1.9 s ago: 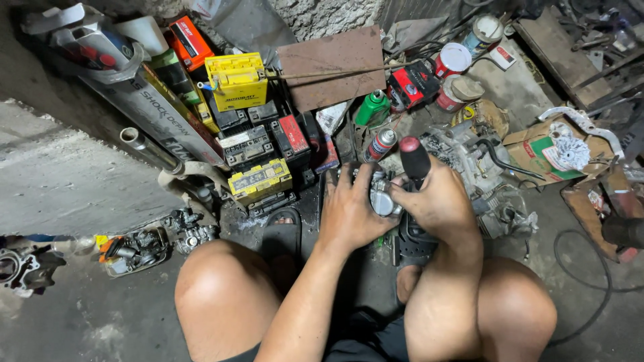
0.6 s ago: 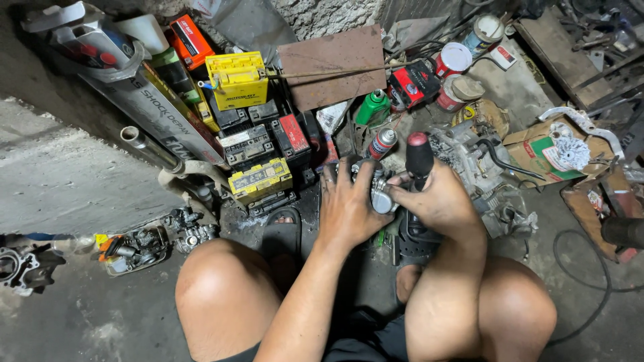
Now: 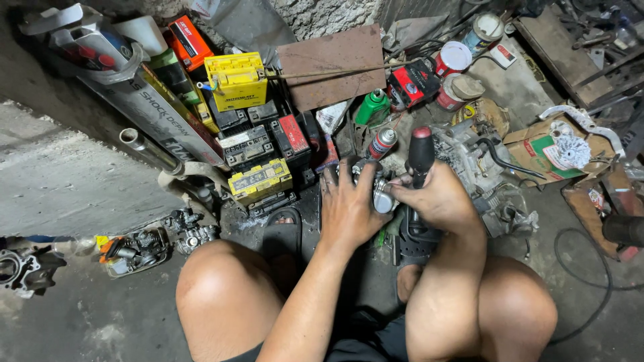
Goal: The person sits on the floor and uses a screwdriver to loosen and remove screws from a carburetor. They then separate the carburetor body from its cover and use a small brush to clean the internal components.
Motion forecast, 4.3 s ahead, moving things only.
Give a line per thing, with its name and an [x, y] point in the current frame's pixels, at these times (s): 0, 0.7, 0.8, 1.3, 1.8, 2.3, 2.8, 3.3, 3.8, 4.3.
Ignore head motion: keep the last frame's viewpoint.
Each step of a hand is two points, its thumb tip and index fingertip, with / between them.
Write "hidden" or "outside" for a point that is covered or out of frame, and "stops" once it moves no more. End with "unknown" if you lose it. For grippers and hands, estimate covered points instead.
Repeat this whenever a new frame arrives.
silver carburetor body: [378, 191] [370, 185] [370, 183] [379, 173] [407, 180] [417, 179] [423, 176] [435, 176] [446, 183] [443, 187]
black and red screwdriver: [421, 156] [439, 160] [443, 158] [447, 164] [469, 174] [481, 176] [462, 180] [521, 173] [614, 212] [577, 201]
silver carburetor bowl cover: hidden [380, 194] [380, 192] [378, 185] [405, 190] [416, 184] [419, 180] [431, 179] [441, 189] [440, 192]
left hand: [386, 218]/[374, 168] [389, 212]/[366, 164] [395, 208]/[370, 162] [395, 197]/[368, 154] [424, 212]/[405, 167] [432, 198]/[407, 160] [444, 191]/[417, 162] [453, 190]/[428, 161] [470, 204]/[450, 173] [468, 206]/[447, 172]
right hand: [388, 192]/[400, 183] [395, 181]/[411, 175] [395, 177]/[407, 166] [411, 174]/[412, 168] [434, 180]/[435, 174] [453, 188]/[455, 181] [448, 193]/[451, 198] [510, 178]/[506, 177] [597, 213]/[571, 197] [560, 206]/[532, 190]

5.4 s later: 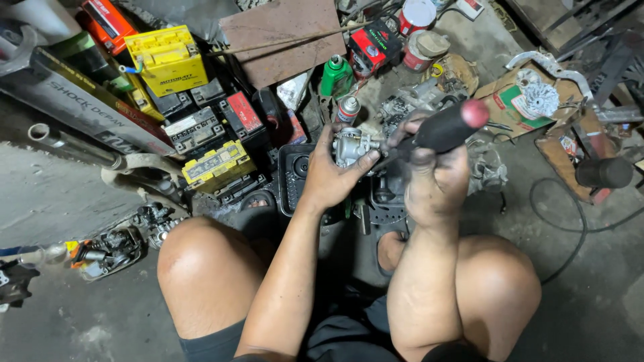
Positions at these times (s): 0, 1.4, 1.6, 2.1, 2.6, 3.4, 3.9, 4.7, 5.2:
silver carburetor body: [353, 145] [307, 155] [305, 155] [306, 156] [302, 154] stops
black and red screwdriver: [435, 133] [370, 161] [362, 170] [362, 161] [340, 145] [361, 136] [358, 146] [359, 142] [352, 140]
silver carburetor bowl cover: [351, 150] [306, 161] [304, 161] [306, 163] [301, 160] stops
left hand: [377, 157]/[353, 131] [334, 162]/[305, 142] [332, 163]/[302, 136] [334, 166]/[305, 143] [328, 161]/[301, 144] [328, 161]/[300, 141] stops
right hand: [424, 151]/[413, 128] [336, 160]/[389, 134] [338, 164]/[389, 126] [324, 170]/[390, 123] [352, 157]/[380, 111] [336, 134]/[400, 94] [336, 150]/[396, 107] [373, 152]/[397, 92] [334, 143]/[381, 99]

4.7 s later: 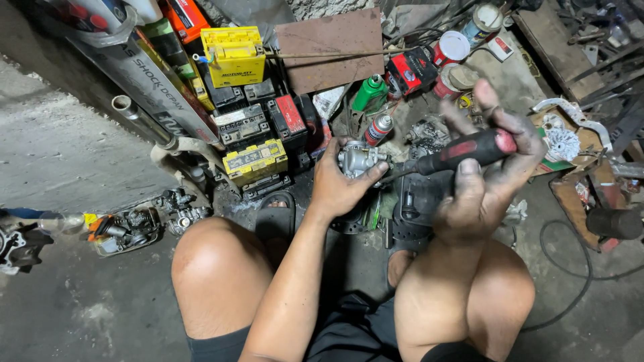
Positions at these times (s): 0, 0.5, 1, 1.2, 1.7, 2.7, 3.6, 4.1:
black and red screwdriver: [455, 154] [452, 151] [454, 144] [456, 145] [454, 148] [450, 125] [420, 140] [417, 142]
left hand: [383, 167]/[355, 146] [385, 167]/[353, 144] [382, 165]/[355, 146] [383, 166]/[356, 146] [385, 167]/[357, 148] [383, 167]/[357, 141] [381, 155]/[352, 136] [385, 154]/[354, 136]
right hand: [470, 164]/[501, 115] [438, 151]/[486, 118] [441, 142]/[493, 109] [466, 153]/[503, 106] [454, 137]/[482, 122] [452, 140]/[459, 97] [385, 172]/[401, 158] [390, 175]/[402, 158]

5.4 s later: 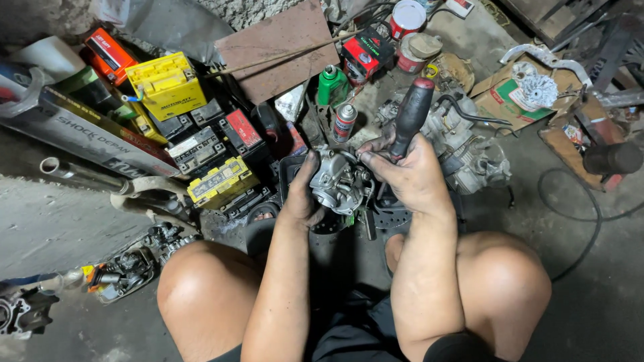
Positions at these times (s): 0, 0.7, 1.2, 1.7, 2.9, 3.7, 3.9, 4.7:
silver carburetor body: [340, 181] [356, 155] [388, 158] [388, 156] [357, 161] [309, 160] [306, 162] [297, 171]
black and red screwdriver: [410, 121] [435, 122] [453, 134] [410, 143] [377, 154] stops
silver carburetor bowl cover: [330, 161] [349, 149] [379, 148] hidden [350, 142] [313, 167] [308, 172] [327, 143]
left hand: [313, 151]/[341, 151] [365, 143]/[352, 140] [401, 138]/[376, 138] [384, 129]/[379, 125] [332, 149]/[344, 128] [332, 180]/[304, 137] [331, 196]/[300, 137] [323, 194]/[286, 134]
right hand: [365, 152]/[375, 145] [406, 155]/[420, 142] [424, 157]/[437, 149] [397, 165]/[402, 159] [390, 183]/[396, 169] [329, 183]/[320, 143] [316, 187]/[310, 155] [350, 138]/[343, 129]

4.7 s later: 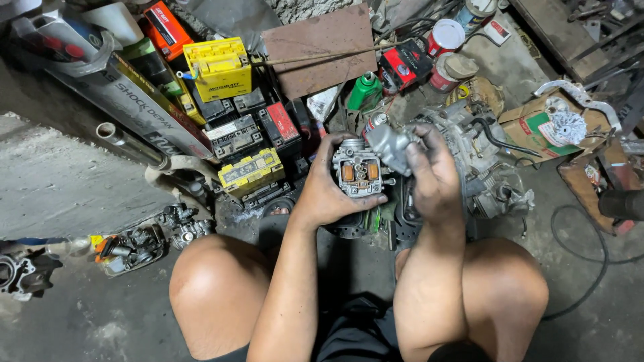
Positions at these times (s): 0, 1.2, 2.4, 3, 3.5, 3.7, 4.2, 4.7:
silver carburetor body: [358, 172] [367, 173] [368, 172] [342, 151] [333, 158] [338, 166] [342, 165] [345, 165]
silver carburetor bowl cover: [390, 149] [433, 145] [436, 144] [421, 146] [366, 198] [354, 205] [353, 207] [353, 210]
left hand: [381, 199]/[353, 134] [390, 201]/[362, 138] [393, 200]/[366, 137] [372, 166]/[323, 125] [361, 168]/[308, 133] [365, 181]/[322, 141] [365, 182]/[324, 136] [367, 183]/[330, 136]
right hand: [417, 148]/[408, 138] [435, 129]/[433, 136] [431, 131]/[424, 142] [443, 128]/[411, 130] [369, 175]/[365, 175] [357, 191]/[354, 184] [351, 193]/[353, 194] [369, 192]/[365, 179]

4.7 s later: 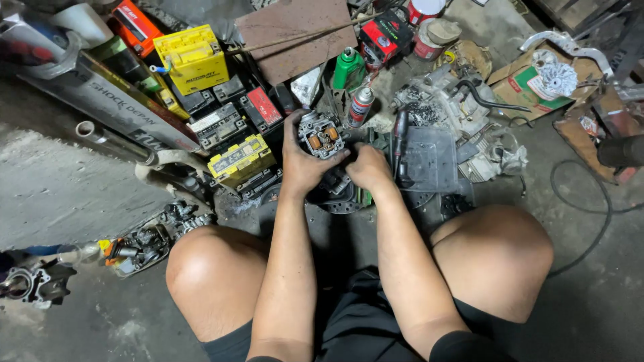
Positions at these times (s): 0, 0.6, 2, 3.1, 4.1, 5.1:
silver carburetor body: [322, 137] [328, 137] [339, 143] [322, 122] [324, 129] [324, 120]
small thin green-handled brush: [368, 183] [368, 183] [368, 183] [368, 183] [379, 124] [361, 97]
left hand: [346, 152]/[305, 110] [352, 157]/[315, 106] [373, 151]/[335, 121] [306, 95]/[324, 101] [306, 105]/[312, 104] [303, 103]/[311, 101]
right hand: [355, 165]/[351, 154] [371, 122]/[358, 118] [360, 119]/[362, 149] [376, 96]/[355, 100] [376, 136]/[385, 134] [362, 106]/[357, 100]

